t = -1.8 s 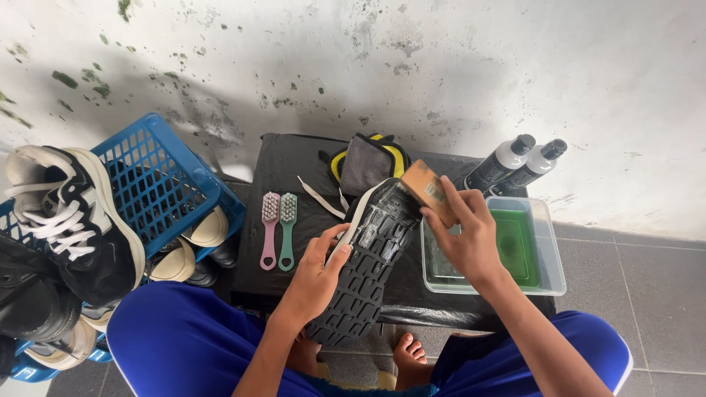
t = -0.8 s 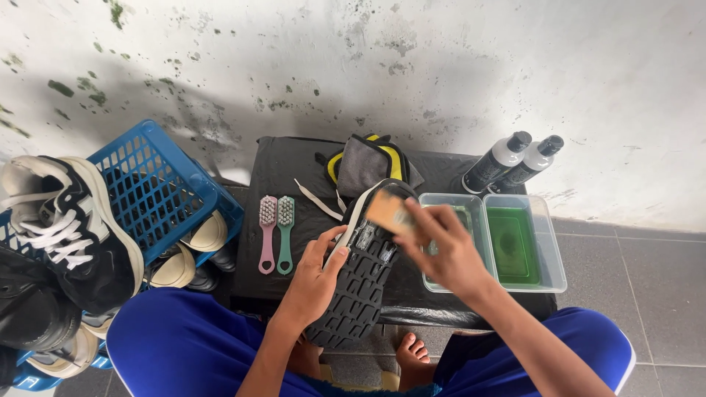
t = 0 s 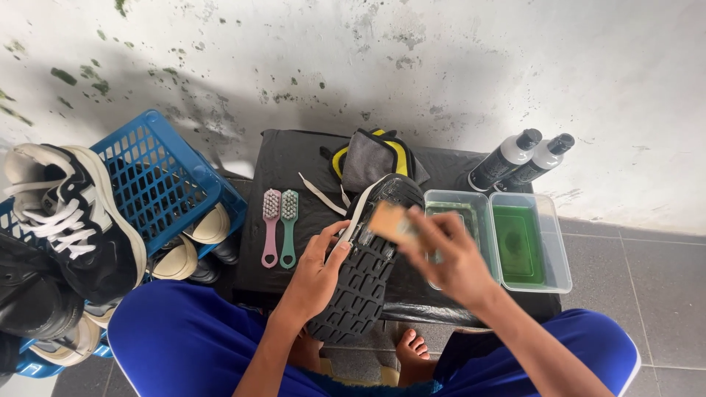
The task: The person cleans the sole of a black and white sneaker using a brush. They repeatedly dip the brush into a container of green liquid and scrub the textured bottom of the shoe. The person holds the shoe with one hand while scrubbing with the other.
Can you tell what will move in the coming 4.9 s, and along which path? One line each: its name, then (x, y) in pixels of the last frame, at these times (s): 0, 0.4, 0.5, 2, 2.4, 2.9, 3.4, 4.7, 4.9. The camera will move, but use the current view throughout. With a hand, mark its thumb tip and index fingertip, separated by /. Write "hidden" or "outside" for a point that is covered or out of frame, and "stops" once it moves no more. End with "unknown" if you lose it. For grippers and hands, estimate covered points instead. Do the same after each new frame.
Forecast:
wooden scrub brush: (402, 227) (420, 213) (436, 201) (427, 191) (431, 190) (409, 212) (432, 186) (403, 228) (437, 195)
right hand: (404, 241)/(407, 208) (417, 231)/(425, 200) (430, 218)/(446, 186) (422, 209)/(435, 177) (425, 207)/(431, 177) (411, 236)/(411, 204) (433, 207)/(434, 179) (413, 245)/(406, 221) (440, 218)/(439, 189)

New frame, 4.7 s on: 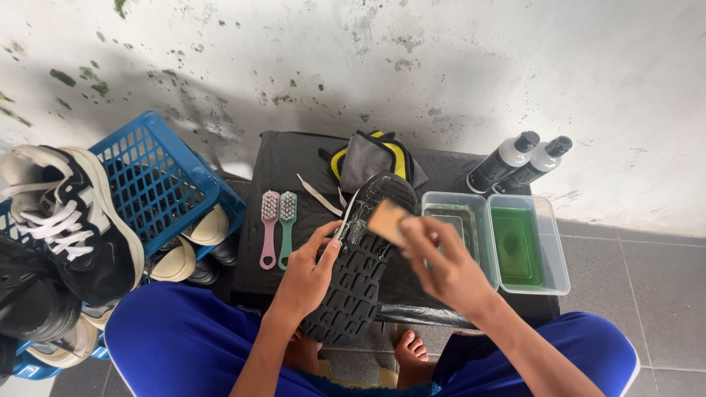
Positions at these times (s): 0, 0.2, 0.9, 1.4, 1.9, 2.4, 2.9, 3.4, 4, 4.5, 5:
wooden scrub brush: (400, 228) (434, 195) (431, 214) (532, 221) (536, 223) (441, 211) (417, 201) (405, 221) (413, 207) (408, 216) (394, 222)
right hand: (411, 246)/(403, 222) (437, 218)/(436, 189) (434, 235)/(444, 196) (535, 236)/(553, 213) (537, 234)/(557, 217) (441, 234)/(455, 196) (421, 222)/(432, 188) (408, 241)/(416, 203) (413, 225)/(426, 193) (407, 236)/(420, 202) (395, 241)/(404, 207)

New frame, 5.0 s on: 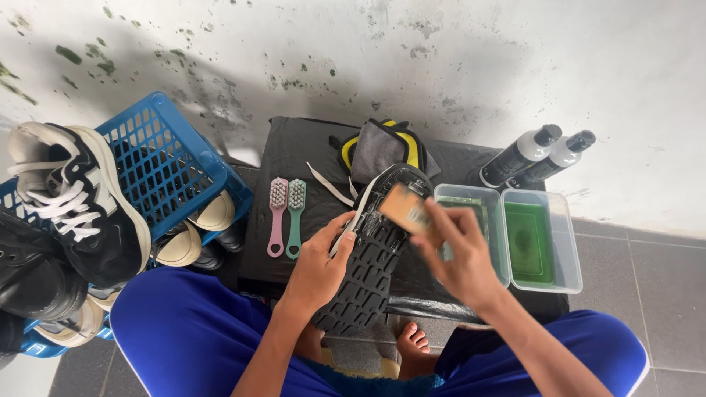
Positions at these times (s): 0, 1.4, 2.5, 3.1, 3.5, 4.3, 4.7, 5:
wooden scrub brush: (414, 215) (442, 186) (437, 212) (410, 239) (424, 222) (433, 208) (441, 197) (414, 219)
right hand: (413, 234)/(425, 200) (439, 205)/(458, 175) (435, 232)/(449, 195) (416, 254)/(419, 217) (429, 242)/(434, 206) (436, 227)/(444, 192) (438, 214)/(455, 181) (419, 232)/(426, 200)

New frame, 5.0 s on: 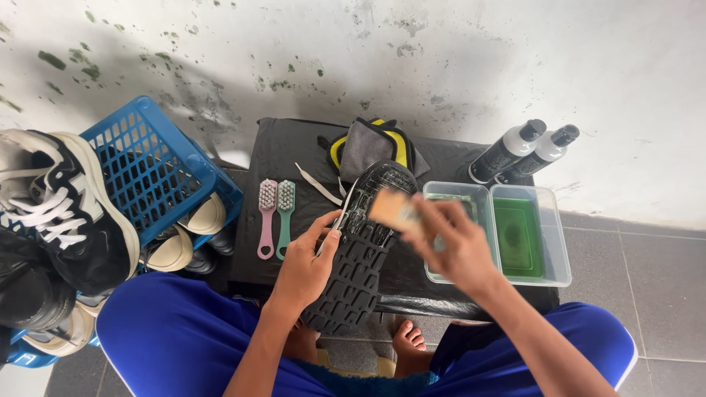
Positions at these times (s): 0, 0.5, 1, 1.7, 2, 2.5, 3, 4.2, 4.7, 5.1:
black and white sneaker: (357, 248) (357, 249) (357, 251) (358, 251) (359, 251) (360, 251) (360, 253) (367, 255) stops
wooden scrub brush: (403, 215) (405, 210) (413, 204) (409, 219) (419, 203) (429, 198) (422, 204) (410, 227) (425, 212) (412, 218)
left hand: (333, 232)/(342, 213) (332, 231)/(341, 214) (333, 232)/(342, 215) (334, 232)/(342, 215) (334, 232)/(342, 214) (335, 233)/(343, 215) (337, 234)/(345, 216) (342, 241)/(347, 219) stops
right hand: (407, 228)/(413, 196) (409, 227)/(416, 196) (414, 223)/(424, 190) (405, 239)/(416, 204) (414, 223)/(427, 188) (426, 217)/(441, 183) (421, 226)/(434, 190) (412, 245)/(420, 207) (420, 238)/(434, 194) (413, 237)/(423, 200)

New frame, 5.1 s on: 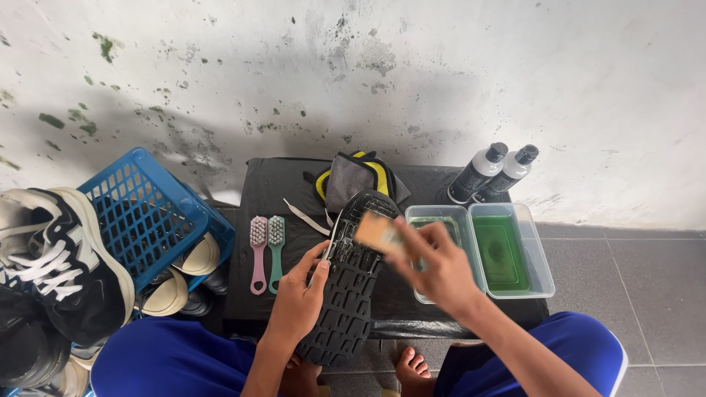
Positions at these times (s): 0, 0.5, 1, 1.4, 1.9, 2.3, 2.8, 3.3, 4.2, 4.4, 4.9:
wooden scrub brush: (388, 237) (398, 227) (400, 227) (409, 215) (400, 228) (396, 227) (385, 236) (392, 210) (367, 232) (372, 226) (373, 224)
right hand: (392, 255)/(396, 220) (399, 249)/(406, 210) (403, 246)/(408, 210) (408, 239)/(419, 201) (398, 250)/(408, 212) (397, 251)/(404, 211) (385, 260)/(394, 218) (391, 233)/(402, 194) (374, 251)/(377, 215) (374, 247)/(380, 208) (378, 245)/(382, 205)

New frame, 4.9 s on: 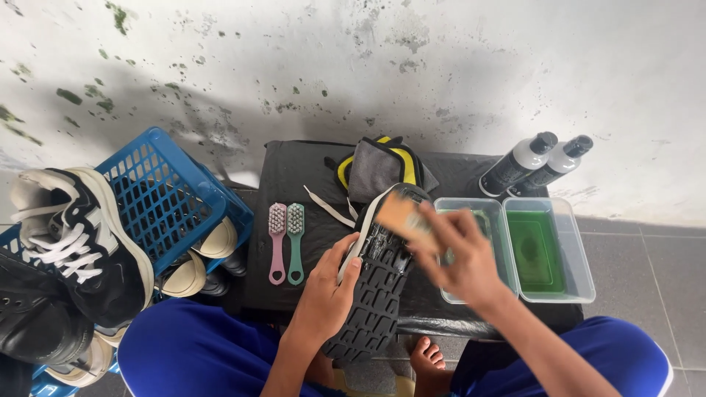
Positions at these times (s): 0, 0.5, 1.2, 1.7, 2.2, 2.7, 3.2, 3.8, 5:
wooden scrub brush: (410, 224) (439, 204) (434, 204) (401, 234) (389, 256) (407, 239) (389, 276) (418, 231) (397, 266)
left hand: (355, 262)/(358, 237) (358, 262)/(359, 236) (358, 262)/(359, 238) (354, 263)/(355, 236) (343, 267)/(354, 233) (341, 272)/(355, 236) (337, 259)/(356, 232) (343, 253)/(355, 232) (348, 257)/(353, 238)
right hand: (414, 247)/(423, 203) (437, 223)/(453, 187) (433, 224)/(448, 187) (409, 257)/(410, 221) (397, 275)/(388, 247) (413, 263)/(407, 233) (400, 293)/(385, 273) (422, 252)/(420, 223) (409, 290)/(396, 264)

